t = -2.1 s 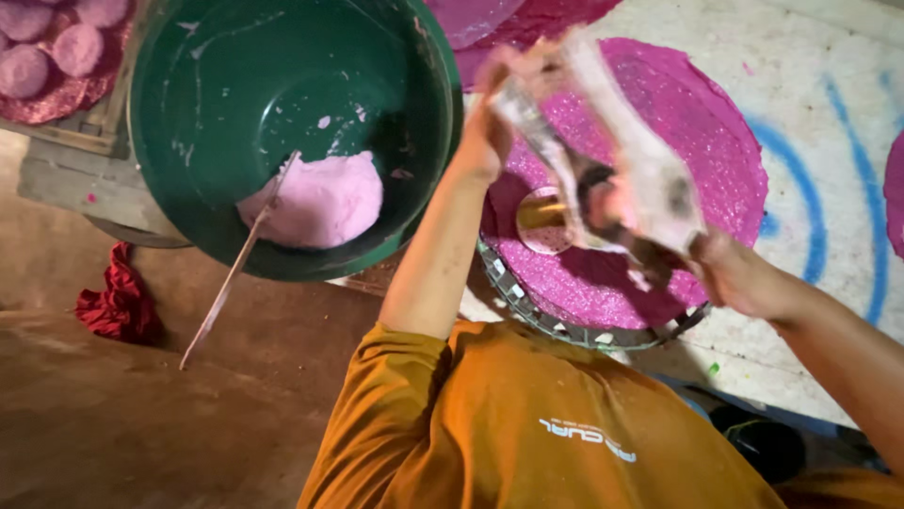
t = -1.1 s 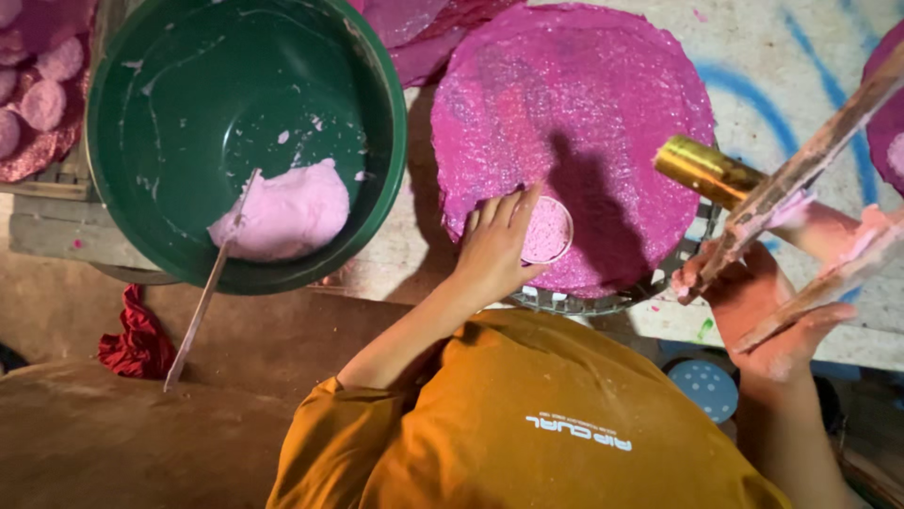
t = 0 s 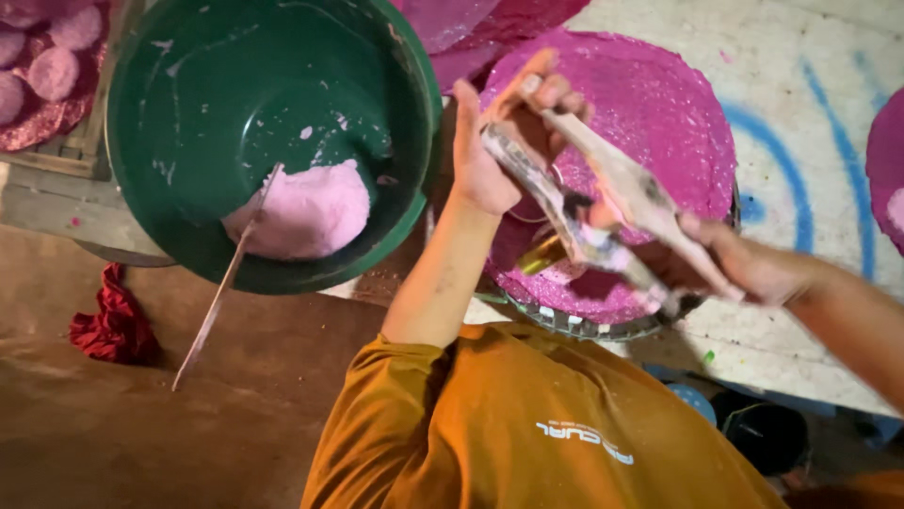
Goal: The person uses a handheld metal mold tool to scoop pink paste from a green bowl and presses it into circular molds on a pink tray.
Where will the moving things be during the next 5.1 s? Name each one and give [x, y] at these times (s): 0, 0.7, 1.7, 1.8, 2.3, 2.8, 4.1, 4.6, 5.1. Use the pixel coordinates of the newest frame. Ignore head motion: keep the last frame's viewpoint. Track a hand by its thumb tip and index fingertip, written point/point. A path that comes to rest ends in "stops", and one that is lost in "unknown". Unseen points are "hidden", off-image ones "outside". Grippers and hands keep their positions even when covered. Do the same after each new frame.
hand press with brass nozzle: [600, 205] [559, 158] [557, 147] [553, 142] [710, 147] [819, 208] [557, 158] [570, 148] [598, 141]
round tray with pink mat: [610, 173] [610, 173] [610, 173] [610, 173] [610, 173] [603, 200] [623, 244] stops
left hand: [446, 83]/[550, 58] [427, 75]/[453, 91] [432, 49]/[460, 73] [437, 46]/[465, 67] [526, 231]/[531, 131] [493, 125]/[479, 58] [447, 64]/[463, 98] [470, 59]/[480, 87] [493, 58]/[509, 67]
right hand: [686, 215]/[639, 250] [613, 172]/[625, 204] [608, 169]/[616, 212] [610, 166]/[610, 178] [772, 228]/[682, 183] [851, 292]/[749, 258] [611, 166]/[625, 220] [616, 157]/[625, 178] [659, 147]/[666, 177]

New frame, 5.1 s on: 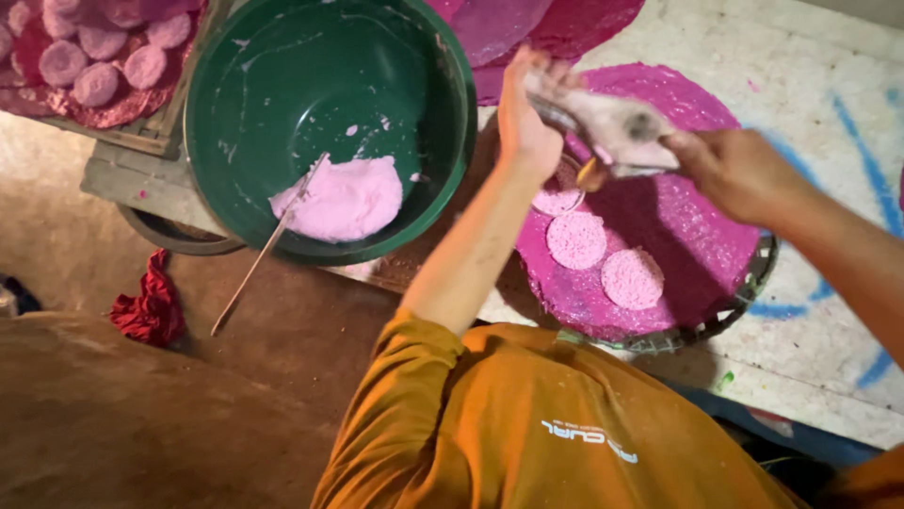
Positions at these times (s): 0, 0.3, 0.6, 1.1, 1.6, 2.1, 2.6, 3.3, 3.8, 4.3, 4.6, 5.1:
hand press with brass nozzle: [614, 134] [547, 212] [492, 389] [347, 291] [236, 160] [272, 152] [257, 142] [355, 190] [361, 184] [359, 149] [271, 134] [290, 104]
long wooden spatula: [268, 245] [268, 245] [268, 245] [268, 245] [336, 258] [398, 152] [410, 215] [429, 169] [434, 177] [414, 135] [407, 131] [428, 136]
left hand: [521, 55]/[535, 65] [566, 198]/[584, 206] [510, 389]/[519, 365] [286, 319]/[328, 315] [270, 180]/[247, 159] [304, 160]/[273, 145] [286, 150]/[247, 128] [392, 215]/[373, 168] [389, 205]/[348, 137] [374, 171]/[347, 115] [300, 148]/[279, 99] [325, 125]/[271, 82]
right hand: [673, 140]/[681, 175] [634, 267]/[646, 205] [545, 420]/[544, 342] [486, 244]/[458, 214] [330, 232]/[342, 231] [427, 155]/[407, 145] [461, 224]/[421, 218] [397, 208]/[386, 197] [397, 209]/[394, 195] [369, 176]/[360, 159] [440, 150]/[412, 118] [451, 159]/[434, 127]

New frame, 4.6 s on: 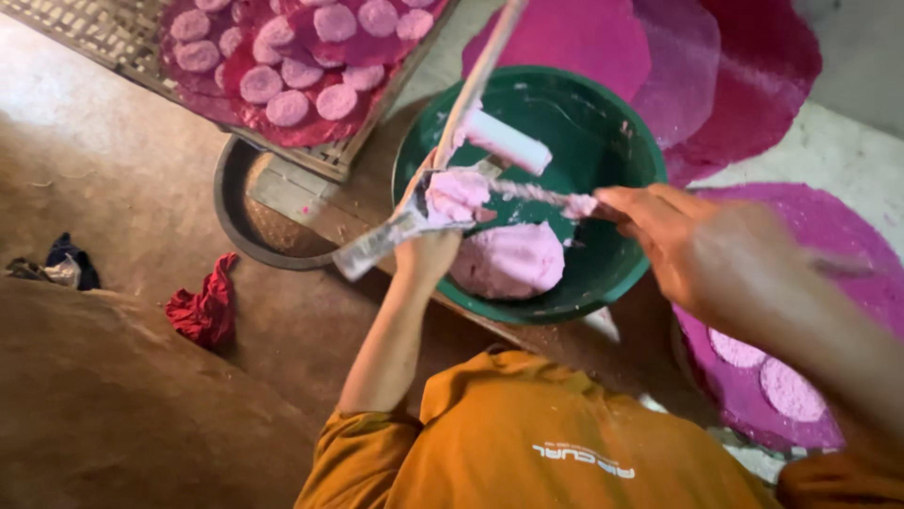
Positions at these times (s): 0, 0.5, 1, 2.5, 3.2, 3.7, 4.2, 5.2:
hand press with brass nozzle: [452, 177] [460, 150] [491, 179] [478, 203] [455, 156] [497, 190] [717, 378] [792, 266]
long wooden spatula: [650, 219] [593, 211] [610, 221] [681, 248] [541, 230] [520, 315] stops
left hand: [480, 197]/[465, 147] [483, 175]/[453, 128] [491, 200]/[464, 137] [491, 232]/[478, 181] [481, 176]/[426, 115] [506, 257]/[510, 217] [691, 403]/[687, 358] [726, 166]/[755, 167]
right hand: [635, 233]/[610, 198] [590, 231]/[577, 198] [592, 225]/[581, 210] [598, 256]/[576, 238] [547, 246]/[536, 213] [585, 269]/[568, 243] [809, 428]/[860, 389] [863, 303]/[794, 321]

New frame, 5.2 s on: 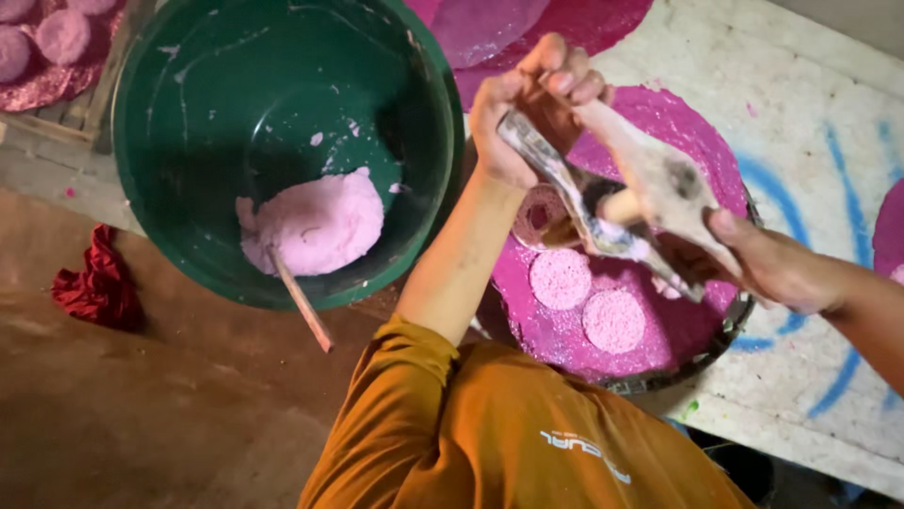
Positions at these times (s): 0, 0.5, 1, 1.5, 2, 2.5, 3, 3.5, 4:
hand press with brass nozzle: [629, 191] [618, 179] [642, 181] [782, 309] [844, 385] [833, 392] [719, 296] [650, 233] [639, 221]
small ring mold: [541, 218] [541, 218] [541, 218] [541, 218] [578, 305] [580, 283] [584, 241] stops
round tray with pink mat: [621, 238] [621, 238] [621, 238] [613, 249] [666, 285] [657, 279] stops
left hand: [511, 85]/[549, 79] [497, 60]/[540, 73] [507, 160]/[506, 150] [491, 185]/[496, 159] [548, 325]/[547, 243] [568, 314]/[581, 227] [641, 211]/[641, 161] [545, 95]/[567, 127] [550, 110]/[563, 127]
right hand: [715, 218]/[664, 239] [677, 222]/[647, 249] [719, 245]/[637, 229] [720, 393]/[725, 314] [749, 445]/[770, 369] [738, 446]/[766, 387] [758, 402]/[684, 349] [727, 261]/[679, 275] [688, 256]/[678, 291]

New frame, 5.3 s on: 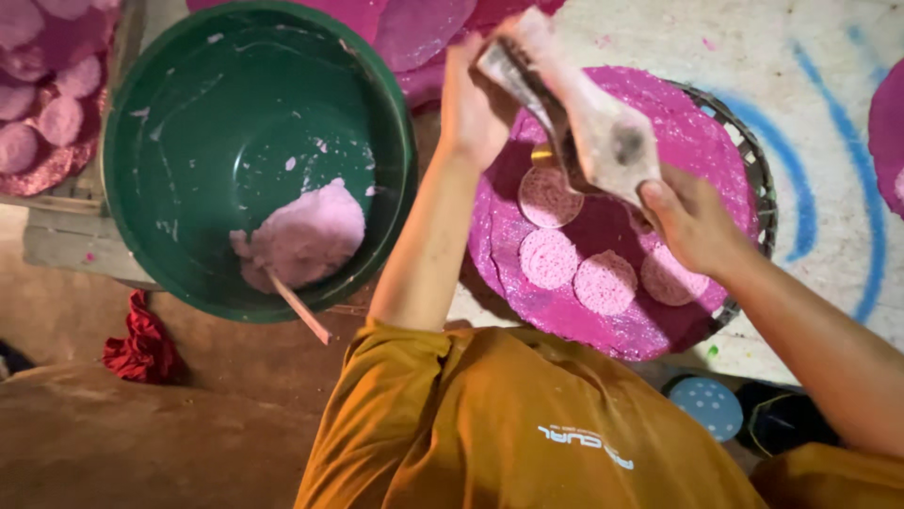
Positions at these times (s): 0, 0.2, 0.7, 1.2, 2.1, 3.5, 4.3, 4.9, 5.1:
hand press with brass nozzle: [593, 134] [672, 144] [781, 183] [698, 162] [641, 117] outside [158, 252] [168, 234] [162, 239]
small ring mold: [551, 195] [553, 197] [581, 162] [586, 133] stops
long wooden spatula: [297, 305] [297, 305] [297, 305] [297, 305] [297, 305] [297, 305] [297, 305] [319, 220] [319, 251]
left hand: [497, 48]/[537, 57] [557, 202]/[535, 128] [587, 191]/[574, 105] [606, 94]/[599, 49] [547, 33]/[551, 58] [482, 476]/[519, 444] [215, 275]/[197, 253] [200, 226]/[151, 214] [190, 229]/[139, 217]
right hand: [647, 185]/[632, 197] [732, 211]/[669, 206] [836, 240]/[747, 202] [756, 209]/[697, 218] [683, 131]/[697, 159] outside/[580, 481] [293, 275]/[296, 238] [363, 222]/[338, 210] [367, 252]/[329, 243]

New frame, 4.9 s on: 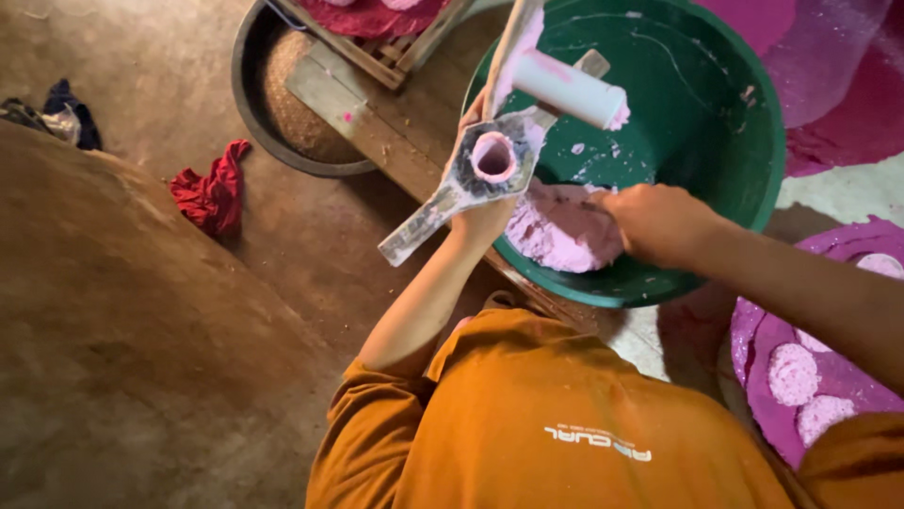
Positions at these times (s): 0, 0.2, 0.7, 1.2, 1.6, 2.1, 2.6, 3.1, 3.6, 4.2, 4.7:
hand press with brass nozzle: [497, 134] [498, 136] [542, 136] [593, 201] [599, 194] [597, 192] [570, 172] [557, 166] [500, 126] [541, 115] [490, 65]
long wooden spatula: [600, 206] [593, 234] [717, 260] [762, 257] [807, 259] [794, 271] [814, 241] [793, 217] [769, 228] [652, 201] [588, 245]
left hand: [530, 147]/[503, 109] [529, 145]/[503, 106] [560, 166]/[534, 98] [601, 243]/[603, 169] [597, 234]/[611, 173] [595, 241]/[612, 149] [572, 214]/[586, 152] [564, 195]/[558, 132] [541, 158]/[524, 145] [560, 162]/[545, 121] [504, 131]/[491, 88]
right hand: [621, 231]/[591, 205] [618, 260]/[576, 229] [742, 290]/[716, 260] [668, 254]/[653, 230] [714, 270]/[694, 237] [692, 268]/[681, 238] [798, 274]/[756, 226] [820, 264]/[763, 214] [741, 246]/[720, 207] [643, 223]/[638, 185] [615, 275]/[595, 233]

